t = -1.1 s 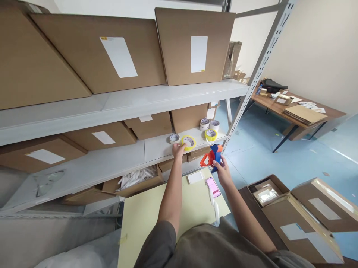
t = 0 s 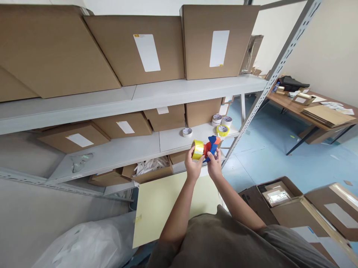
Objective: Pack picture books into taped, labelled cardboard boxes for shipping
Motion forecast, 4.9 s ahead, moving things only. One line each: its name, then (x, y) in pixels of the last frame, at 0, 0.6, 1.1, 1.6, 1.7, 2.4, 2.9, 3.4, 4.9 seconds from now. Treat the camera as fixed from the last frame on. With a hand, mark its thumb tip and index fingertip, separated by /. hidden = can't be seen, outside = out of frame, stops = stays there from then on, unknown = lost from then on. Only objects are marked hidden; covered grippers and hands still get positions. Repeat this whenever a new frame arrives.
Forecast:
blue and orange tape dispenser: (211, 147) (210, 148) (207, 148) (205, 148) (205, 148) (205, 152) (205, 154) (201, 157) (200, 157)
yellow tape roll: (197, 150) (197, 150) (195, 150) (194, 152) (194, 152) (201, 159) (194, 156) (194, 152) (192, 153)
left hand: (205, 155)/(194, 147) (203, 156)/(194, 148) (202, 157)/(195, 149) (204, 159)/(186, 142) (204, 158)/(185, 143) (197, 157)/(195, 151) (189, 156)/(192, 153) (189, 150)/(189, 152) (185, 149)/(184, 151)
right hand: (208, 152)/(213, 147) (206, 153)/(211, 150) (201, 155)/(207, 149) (203, 156)/(206, 150) (203, 157)/(205, 150) (207, 157)/(207, 151) (203, 165)/(202, 154) (203, 166)/(200, 157) (203, 166)/(202, 160)

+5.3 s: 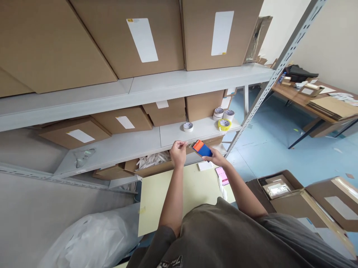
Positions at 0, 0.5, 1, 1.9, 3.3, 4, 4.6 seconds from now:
blue and orange tape dispenser: (202, 148) (207, 148) (207, 145) (203, 130) (201, 128) (201, 128) (207, 125)
yellow tape roll: (195, 144) (200, 144) (201, 141) (206, 126) (204, 125) (204, 125) (207, 123)
white tape roll: (188, 127) (188, 127) (188, 127) (188, 127) (187, 127) (220, 111) (230, 109)
left hand: (187, 142)/(184, 145) (194, 139)/(190, 140) (199, 140)/(194, 138) (186, 146)/(186, 144) (178, 162)/(178, 160) (194, 145)/(194, 143) (208, 123)/(208, 120)
right hand: (202, 158)/(204, 152) (206, 159)/(207, 150) (206, 155)/(207, 146) (208, 135)/(205, 131) (188, 132)/(188, 132) (219, 117)/(215, 117) (230, 115)/(226, 112)

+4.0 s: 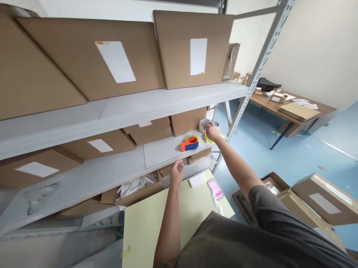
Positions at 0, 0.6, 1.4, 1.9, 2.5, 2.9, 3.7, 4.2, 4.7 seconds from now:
white tape roll: (206, 124) (215, 122) (218, 124) stops
left hand: (183, 163)/(183, 161) (196, 139)/(196, 136) (170, 172)/(166, 162) (186, 195)/(181, 183) outside unknown
right hand: (206, 131)/(202, 130) (216, 127)/(212, 125) (201, 169)/(200, 158) (217, 184)/(213, 173) outside outside outside outside outside

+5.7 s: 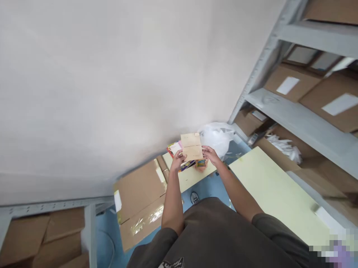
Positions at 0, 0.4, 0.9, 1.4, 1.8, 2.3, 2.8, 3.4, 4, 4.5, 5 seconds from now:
tan book with colourful semicircles: (191, 147) (258, 153) (317, 176) (318, 163) (327, 171) (334, 170) (356, 173) (331, 178) (271, 171) (261, 164) (255, 153)
left hand: (187, 155)/(184, 152) (253, 159)/(249, 151) (304, 175)/(303, 166) (310, 168)/(317, 159) (319, 167)/(316, 156) (343, 173)/(341, 164) outside (320, 175)/(318, 163) (264, 168)/(264, 163) (251, 168)/(257, 166) (249, 157)/(252, 152)
right hand: (202, 152)/(201, 148) (275, 169)/(274, 163) (329, 193)/(334, 190) (306, 173)/(312, 167) (344, 188)/(348, 184) (350, 188)/(355, 183) (346, 185)/(352, 176) (351, 198)/(350, 194) (276, 179)/(277, 177) (262, 170)/(264, 167) unknown

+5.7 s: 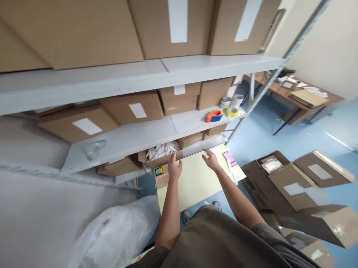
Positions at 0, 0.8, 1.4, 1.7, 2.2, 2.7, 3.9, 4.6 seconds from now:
blue and orange tape dispenser: (214, 116) (213, 115) (217, 128) (219, 153) (223, 172) (225, 174) stops
yellow tape roll: (216, 113) (215, 112) (222, 124) (224, 148) (225, 168) stops
left hand: (180, 160)/(176, 150) (209, 140)/(206, 132) (200, 145)/(199, 138) (199, 156)/(199, 149) (205, 175)/(204, 168) (197, 185)/(194, 177) outside outside
right hand: (203, 155)/(201, 150) (216, 119)/(212, 114) (219, 133)/(217, 128) (224, 157)/(221, 153) (228, 176)/(223, 172) (216, 167)/(212, 160) (120, 259)/(113, 257) outside

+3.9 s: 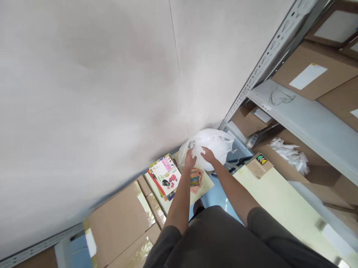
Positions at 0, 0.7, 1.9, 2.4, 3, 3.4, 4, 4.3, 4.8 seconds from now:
blue and orange tape dispenser: (311, 254) (311, 254) (311, 254) (311, 254) (311, 254) (311, 254) (311, 254) (311, 250) (319, 243)
yellow tape roll: (310, 252) (310, 252) (310, 252) (310, 252) (310, 252) (310, 252) (310, 252) (313, 252) (321, 244)
white foam wrapping sheet: hidden (197, 155) outside (332, 213) (256, 189) (253, 189) (253, 192) (257, 196) (259, 198)
left hand: (197, 154)/(194, 146) (192, 152)/(191, 151) outside (314, 169)/(302, 164) (247, 165)/(243, 163) (241, 165)/(238, 162) (238, 170)/(236, 160) (241, 172)/(240, 166) (246, 179)/(245, 174)
right hand: (201, 152)/(200, 147) (203, 158)/(201, 148) (334, 233)/(336, 233) outside (266, 223)/(264, 216) (264, 229)/(265, 220) (273, 221)/(276, 215) (298, 255)/(305, 250) (308, 246)/(311, 240)

